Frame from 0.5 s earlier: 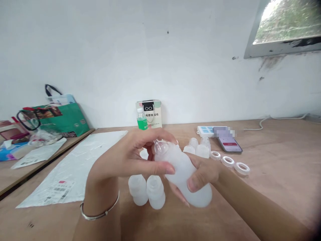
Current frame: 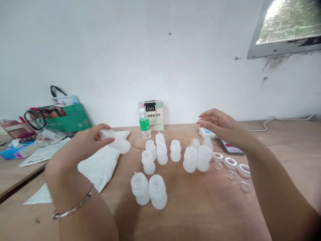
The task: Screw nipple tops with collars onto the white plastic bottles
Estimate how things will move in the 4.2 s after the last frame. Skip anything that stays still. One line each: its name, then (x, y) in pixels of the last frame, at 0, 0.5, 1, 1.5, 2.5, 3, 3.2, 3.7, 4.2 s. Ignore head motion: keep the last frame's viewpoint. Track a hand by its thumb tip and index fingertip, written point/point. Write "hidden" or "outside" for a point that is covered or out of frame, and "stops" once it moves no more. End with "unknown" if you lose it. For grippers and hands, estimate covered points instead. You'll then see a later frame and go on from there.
white plastic bottle with clear top: (117, 142) (128, 153) (132, 155) (128, 158) stops
clear screw collar with white rim: (217, 160) (218, 160) (217, 158) (223, 150) (162, 124) (164, 122) (172, 134) (175, 133) (177, 138)
clear nipple top: hidden hidden hidden (221, 143) (162, 121) (162, 121) (171, 130) (173, 129) (158, 128)
left hand: (115, 137)/(112, 133) (130, 146)/(129, 136) (135, 149)/(131, 139) (137, 134)/(130, 124) (172, 120)/(173, 121) (173, 121)/(171, 121) (185, 134)/(180, 136) (186, 131)/(175, 143) (170, 128)/(170, 130)
right hand: (200, 121)/(200, 120) (218, 158)/(217, 155) (219, 160)/(220, 159) (226, 145)/(232, 152) unknown

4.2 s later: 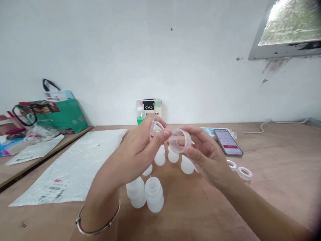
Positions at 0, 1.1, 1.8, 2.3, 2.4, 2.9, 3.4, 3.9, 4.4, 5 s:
white plastic bottle: (147, 169) (147, 169) (147, 169) (147, 169) (147, 169) (147, 169) (142, 164) (154, 143) (168, 148) (156, 157)
clear screw collar with white rim: (179, 141) (175, 156) (172, 149) (170, 146) (170, 146) (132, 121) (122, 116) (131, 112) (166, 120) (151, 132)
clear nipple top: (157, 129) (174, 154) (171, 147) (170, 145) (170, 145) (139, 116) (131, 109) (137, 104) (165, 109) (148, 123)
left hand: (170, 130)/(170, 132) (185, 168)/(176, 145) (180, 156)/(168, 138) (180, 156)/(168, 145) (178, 155)/(168, 143) (145, 130)/(138, 112) (137, 122)/(126, 108) (142, 109)/(144, 115) (169, 119)/(171, 114) (155, 141)/(155, 132)
right hand: (183, 149)/(181, 132) (172, 160)/(172, 160) (177, 150)/(180, 154) (180, 146)/(182, 150) (180, 145)/(181, 150) (168, 148)/(168, 139) (145, 164)/(142, 157) (160, 149)/(167, 131) (169, 144)/(180, 128) (157, 157)/(175, 138)

